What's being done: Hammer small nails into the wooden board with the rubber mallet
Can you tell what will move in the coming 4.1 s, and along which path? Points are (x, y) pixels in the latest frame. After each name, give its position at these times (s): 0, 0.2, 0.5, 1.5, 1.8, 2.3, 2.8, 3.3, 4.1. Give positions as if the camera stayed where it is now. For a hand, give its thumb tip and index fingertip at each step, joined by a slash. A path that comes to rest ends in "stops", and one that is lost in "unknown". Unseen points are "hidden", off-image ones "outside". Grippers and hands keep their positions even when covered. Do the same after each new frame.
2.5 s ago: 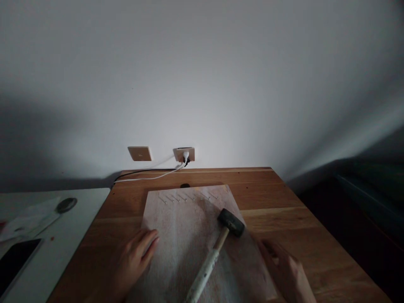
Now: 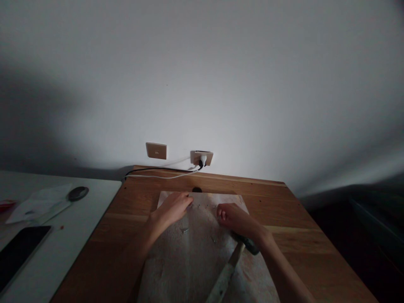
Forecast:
pale wooden board: (203, 249) (203, 249) (203, 249) (203, 249) (203, 249) (203, 249) (203, 249) (193, 253) (136, 253)
black rubber mallet: (234, 258) (234, 258) (234, 258) (234, 258) (234, 258) (234, 258) (234, 258) (218, 267) (141, 270)
left hand: (183, 206)/(189, 208) (183, 205)/(186, 210) (189, 206)/(189, 208) (188, 207)/(192, 208) (191, 205)/(192, 206) (199, 225)/(197, 223) (159, 234)/(160, 225) (144, 244)/(143, 235) (79, 237)/(78, 235)
right hand: (223, 218)/(218, 218) (216, 209)/(217, 210) (217, 206)/(213, 207) (209, 214)/(205, 213) (200, 207)/(203, 206) (201, 207)/(197, 208) (255, 230)/(250, 225) (257, 260)/(250, 249) (200, 269)/(193, 254)

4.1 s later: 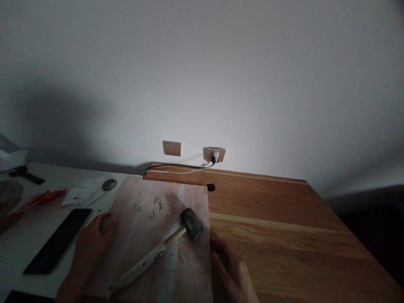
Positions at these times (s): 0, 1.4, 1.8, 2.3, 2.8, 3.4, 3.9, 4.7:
pale wooden board: (158, 236) (229, 244) stops
black rubber mallet: (164, 246) (263, 270) (288, 274) (312, 281) (302, 272) (303, 271) (317, 267) (304, 261)
left hand: (114, 218)/(112, 217) (209, 226)/(218, 218) (232, 231)/(245, 229) (246, 236)/(253, 230) (240, 221)/(247, 220) (248, 233)/(253, 236) (247, 231)/(255, 236) (257, 209)/(259, 211)
right hand: (214, 252)/(208, 241) (259, 268)/(256, 251) (281, 273)/(274, 258) (308, 282)/(298, 265) (291, 277)/(281, 261) (296, 278)/(283, 263) (306, 263)/(289, 253) (294, 261)/(284, 249)

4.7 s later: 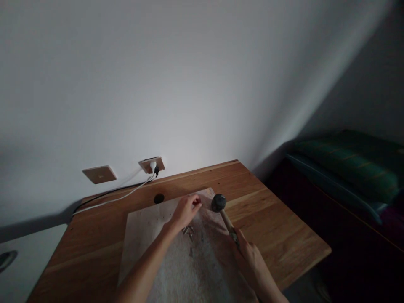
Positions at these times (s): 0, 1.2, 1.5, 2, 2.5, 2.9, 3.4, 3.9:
black rubber mallet: (234, 236) (232, 235) (234, 235) (235, 237) (234, 238) (231, 230) (228, 228) (226, 227)
left hand: (199, 206)/(200, 207) (201, 206)/(206, 209) (200, 205)/(205, 205) (201, 205)/(205, 206) (202, 206)/(205, 207) (200, 206)/(206, 202) (199, 205)/(206, 201) (201, 206)/(204, 193)
right hand: (231, 238)/(226, 230) (229, 242)/(226, 232) (230, 245)/(228, 232) (235, 247)/(229, 236) (223, 234)/(226, 235) (216, 212)/(217, 215) (212, 206)/(215, 212) (208, 208)/(209, 211)

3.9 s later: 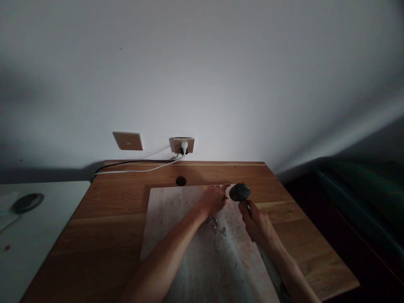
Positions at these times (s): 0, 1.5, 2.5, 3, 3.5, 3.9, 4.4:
black rubber mallet: (256, 229) (256, 240) (253, 236) (246, 229) (247, 245) (247, 248) (249, 248)
left hand: (225, 198)/(230, 186) (215, 197)/(220, 200) (213, 199)/(223, 195) (214, 200)/(223, 191) (212, 195)/(219, 192) (206, 218)/(209, 216) (208, 209)/(211, 211)
right hand: (239, 204)/(235, 206) (243, 215)/(239, 216) (240, 211)/(235, 214) (230, 205)/(226, 207) (237, 223)/(231, 225) (237, 223)/(230, 222) unknown

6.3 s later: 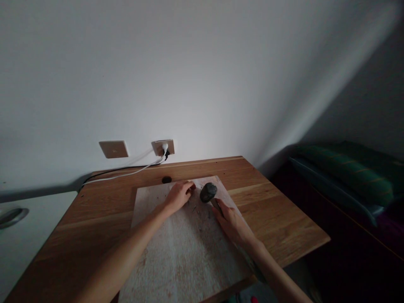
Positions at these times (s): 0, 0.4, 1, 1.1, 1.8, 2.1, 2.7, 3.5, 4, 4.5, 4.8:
black rubber mallet: (229, 224) (229, 218) (224, 212) (228, 217) (227, 221) (227, 221) (228, 221) (214, 210) (229, 219) stops
left hand: (190, 190)/(195, 191) (191, 192)/(196, 185) (190, 191)/(193, 183) (190, 194)/(191, 190) (186, 192)/(187, 191) (186, 190)/(187, 190) (186, 192)/(186, 191) (183, 193)/(190, 183) (193, 206)/(192, 202) (183, 196)/(186, 198) (177, 192)/(180, 191)
right hand: (214, 207)/(210, 205) (212, 201)/(208, 198) (208, 198)/(204, 195) (211, 201)/(207, 197) (213, 206)/(209, 202) (213, 206)/(208, 202) (213, 206)/(209, 202) (198, 196)/(195, 194) (213, 203)/(209, 199) stops

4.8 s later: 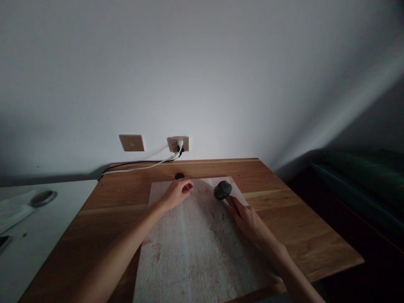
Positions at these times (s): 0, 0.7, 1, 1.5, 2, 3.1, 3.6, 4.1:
black rubber mallet: (245, 222) (251, 229) (250, 229) (250, 229) (248, 230) (220, 213) (226, 215) (241, 223)
left hand: (190, 190)/(193, 189) (189, 192)/(192, 192) (191, 190)/(194, 190) (190, 190)/(193, 191) (191, 193)/(194, 193) (187, 193)/(194, 181) (189, 193)/(194, 181) (212, 216)/(211, 217)
right hand: (229, 205)/(223, 199) (235, 213)/(228, 207) (234, 214)/(228, 206) (234, 214)/(228, 207) (231, 213)/(225, 206) (203, 198)/(198, 194) (210, 200)/(205, 197) (225, 206)/(219, 202)

